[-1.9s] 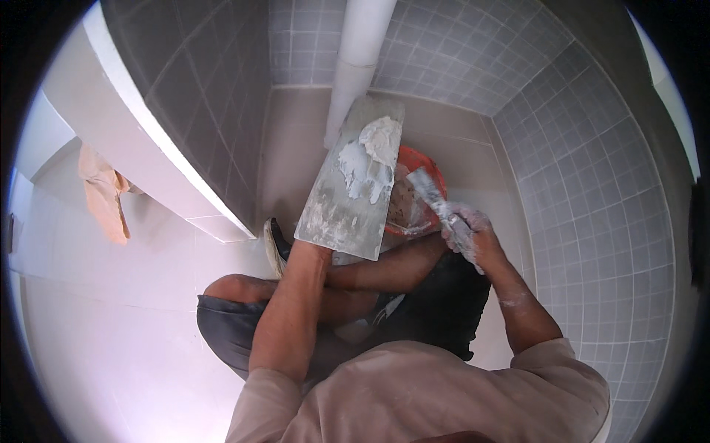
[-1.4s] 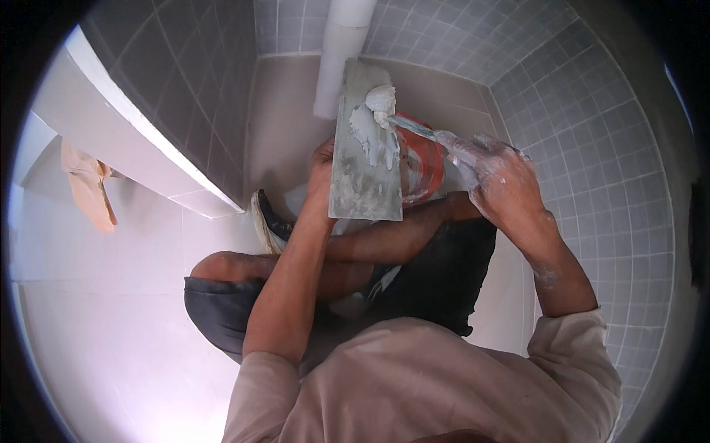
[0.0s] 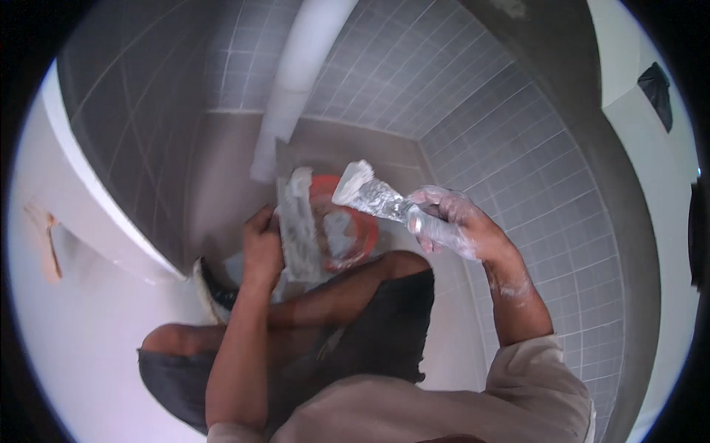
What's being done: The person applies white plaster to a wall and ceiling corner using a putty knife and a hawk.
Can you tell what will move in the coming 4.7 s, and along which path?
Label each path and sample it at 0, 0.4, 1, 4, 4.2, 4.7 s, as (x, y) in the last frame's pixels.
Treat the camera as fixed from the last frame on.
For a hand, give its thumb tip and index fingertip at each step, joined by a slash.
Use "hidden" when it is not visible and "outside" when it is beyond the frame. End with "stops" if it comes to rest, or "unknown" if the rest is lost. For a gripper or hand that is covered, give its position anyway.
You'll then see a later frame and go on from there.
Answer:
plaster-covered putty knife: (408, 213) (528, 82) (542, 47) outside outside outside
right hand: (416, 221)/(407, 206) (525, 91)/(531, 83) (543, 53)/(554, 53) outside outside outside

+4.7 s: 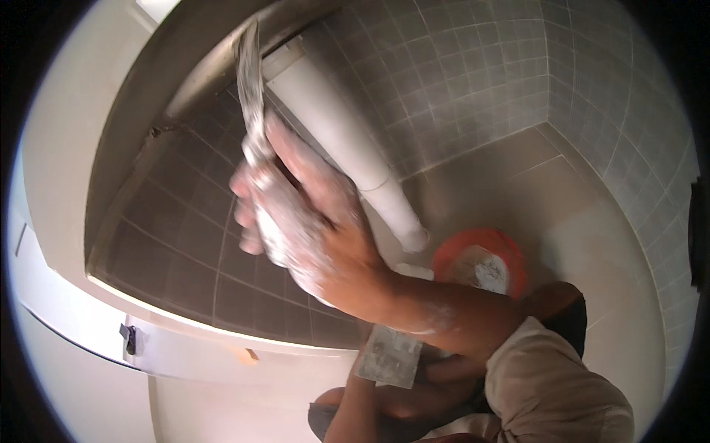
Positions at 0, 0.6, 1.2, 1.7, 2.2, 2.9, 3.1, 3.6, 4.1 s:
plaster-covered putty knife: (259, 150) (446, 297) (442, 316) (415, 157) (282, 45) (213, 59) (195, 89) (262, 70) (164, 106)
right hand: (273, 172)/(269, 112) (464, 305)/(449, 291) (451, 314)/(431, 308) (446, 152)/(408, 140) (289, 14)/(263, 26) (199, 24)/(198, 19) (188, 86)/(183, 73) (247, 85)/(266, 48) (156, 107)/(172, 66)

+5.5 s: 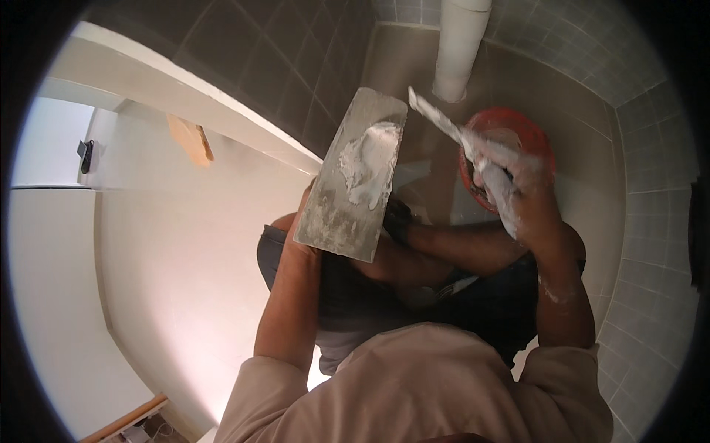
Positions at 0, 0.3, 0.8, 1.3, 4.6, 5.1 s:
rectangular metal plastering trowel (hawk): hidden (365, 177) (396, 190) (345, 144) hidden (383, 175)
plaster-covered putty knife: (468, 146) (457, 145) (456, 164) (491, 92) hidden hidden
right hand: (483, 164)/(467, 137) (471, 163)/(453, 141) (471, 167)/(461, 159) (523, 99)/(473, 78) unknown

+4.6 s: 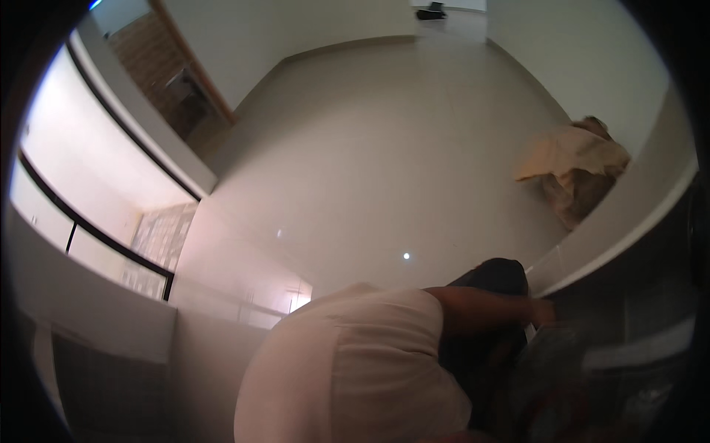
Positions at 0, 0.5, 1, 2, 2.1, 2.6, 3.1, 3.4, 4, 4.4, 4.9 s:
rectangular metal plastering trowel (hawk): hidden (520, 329) (523, 328) (523, 332) (524, 329) (515, 326) (525, 330) (525, 329) (501, 327) (512, 329) (520, 326)
left hand: (541, 335)/(550, 331) (516, 318)/(520, 321) (521, 322)/(524, 324) (524, 326)/(526, 328) (524, 326)/(525, 326) (521, 321)/(525, 321) (523, 322)/(525, 324) (523, 323)/(526, 326) (520, 320)/(523, 321) (523, 321)/(525, 324) (520, 316)/(522, 321)

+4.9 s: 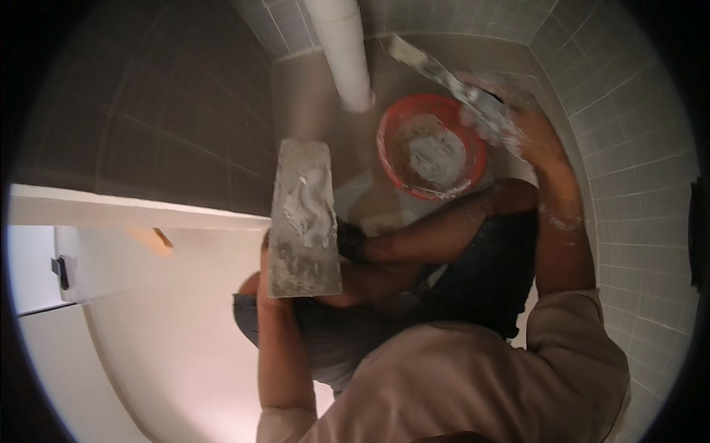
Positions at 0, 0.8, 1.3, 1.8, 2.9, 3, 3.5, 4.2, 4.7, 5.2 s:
rectangular metal plastering trowel (hawk): (304, 219) (366, 182) (368, 187) (370, 187) (399, 167) (395, 168) (378, 164) (374, 176) (340, 169) (330, 164)
plaster-covered putty knife: (466, 94) (431, 148) (428, 154) (425, 146) (449, 141) (437, 150) (451, 167) (440, 181) (409, 133) (430, 149)
left hand: (289, 225)/(299, 216) (348, 189)/(359, 182) (352, 191)/(361, 184) (363, 194)/(368, 186) (384, 167)/(397, 153) (380, 168)/(390, 152) (361, 163)/(381, 148) (354, 165)/(369, 147) (329, 167)/(342, 146) (315, 171)/(328, 157)
right hand: (464, 97)/(451, 73) (444, 158)/(441, 157) (439, 163)/(437, 160) (441, 148)/(441, 144) (461, 150)/(447, 122) (452, 163)/(437, 133) (475, 193)/(454, 163) (443, 169)/(430, 168) (420, 154)/(408, 121) (446, 178)/(428, 139)

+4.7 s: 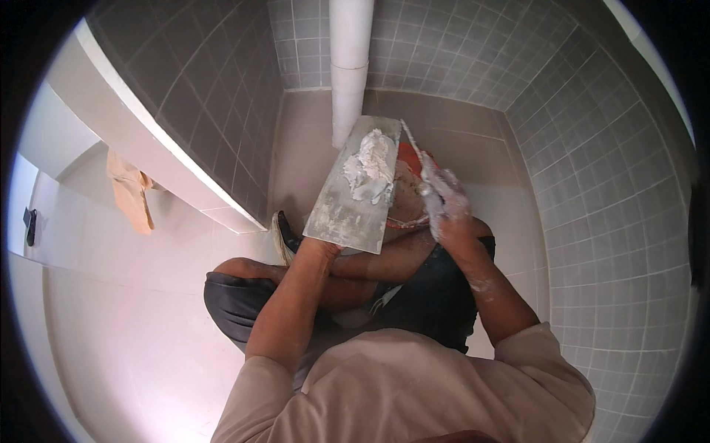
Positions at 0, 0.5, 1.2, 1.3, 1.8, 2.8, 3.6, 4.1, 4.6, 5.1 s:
rectangular metal plastering trowel (hawk): (357, 185) (345, 179) (358, 181) (358, 181) (357, 184) (250, 297) (256, 292) (250, 297) (251, 295) (252, 288)
plaster-covered putty knife: (425, 172) (439, 187) (409, 168) (413, 160) (394, 187) outside outside outside outside (354, 91)
left hand: (351, 179)/(363, 166) (331, 181)/(345, 173) (357, 185)/(361, 178) (357, 184)/(361, 177) (344, 184)/(353, 184) (259, 276)/(255, 263) (258, 272)/(257, 260) (256, 279)/(252, 268) (258, 278)/(254, 267) (239, 274)/(248, 264)
right hand: (429, 190)/(427, 162) (444, 213)/(441, 180) (446, 188)/(429, 172) (446, 179)/(430, 164) (411, 195)/(398, 184) outside outside outside unknown

